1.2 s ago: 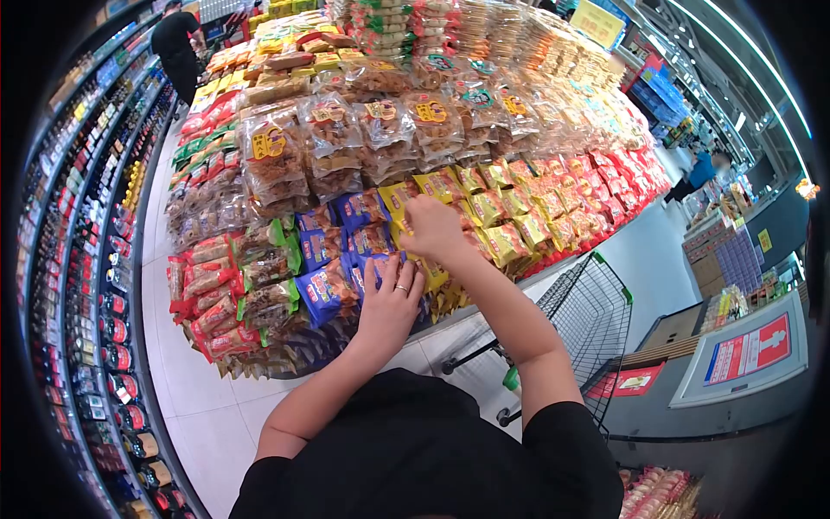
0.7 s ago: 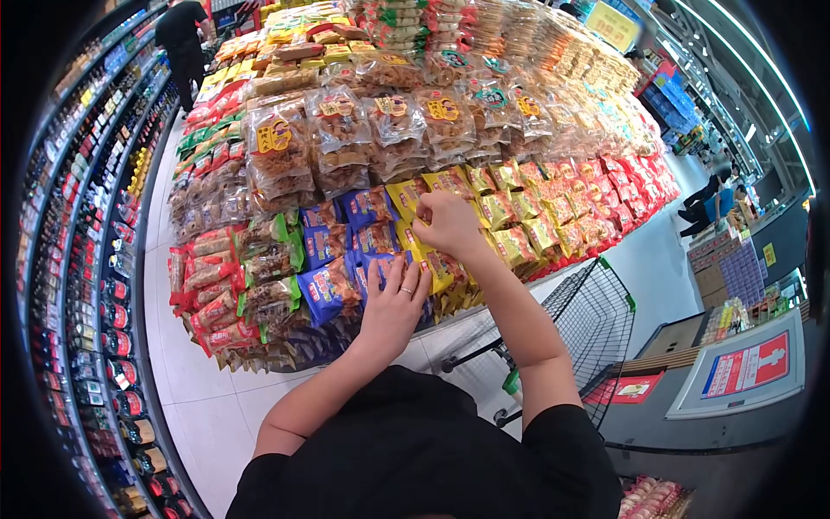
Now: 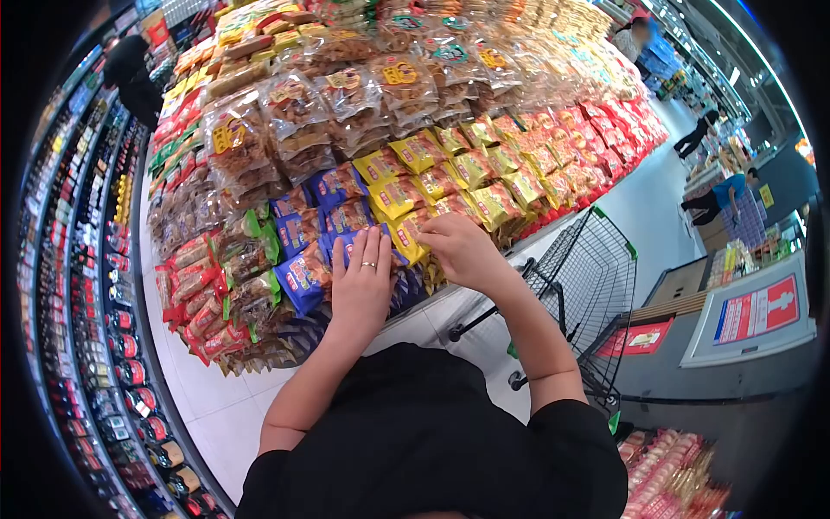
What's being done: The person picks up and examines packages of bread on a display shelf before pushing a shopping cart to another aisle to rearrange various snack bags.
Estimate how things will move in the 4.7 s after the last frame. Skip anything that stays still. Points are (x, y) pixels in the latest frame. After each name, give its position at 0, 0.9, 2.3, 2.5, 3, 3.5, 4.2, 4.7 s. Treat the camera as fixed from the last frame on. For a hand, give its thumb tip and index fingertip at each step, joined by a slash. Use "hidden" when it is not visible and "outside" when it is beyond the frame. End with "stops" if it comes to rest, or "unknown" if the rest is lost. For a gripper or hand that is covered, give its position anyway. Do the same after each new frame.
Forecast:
wire shopping cart with green trim: (581, 296) (581, 296) (612, 314) (613, 314) (600, 276) stops
left hand: (391, 279)/(386, 237) (450, 331)/(457, 324) (464, 432)/(460, 434) (469, 424)/(464, 426) (451, 361)/(448, 363) (428, 291)/(427, 298) (429, 294)/(426, 299) (424, 296)/(423, 302)
right hand: (436, 249)/(424, 241) (512, 340)/(510, 334) (553, 301)/(560, 301) (555, 304)/(559, 303) (477, 336)/(465, 324) (462, 294)/(437, 284) (466, 286)/(439, 276) (466, 286)/(440, 277)

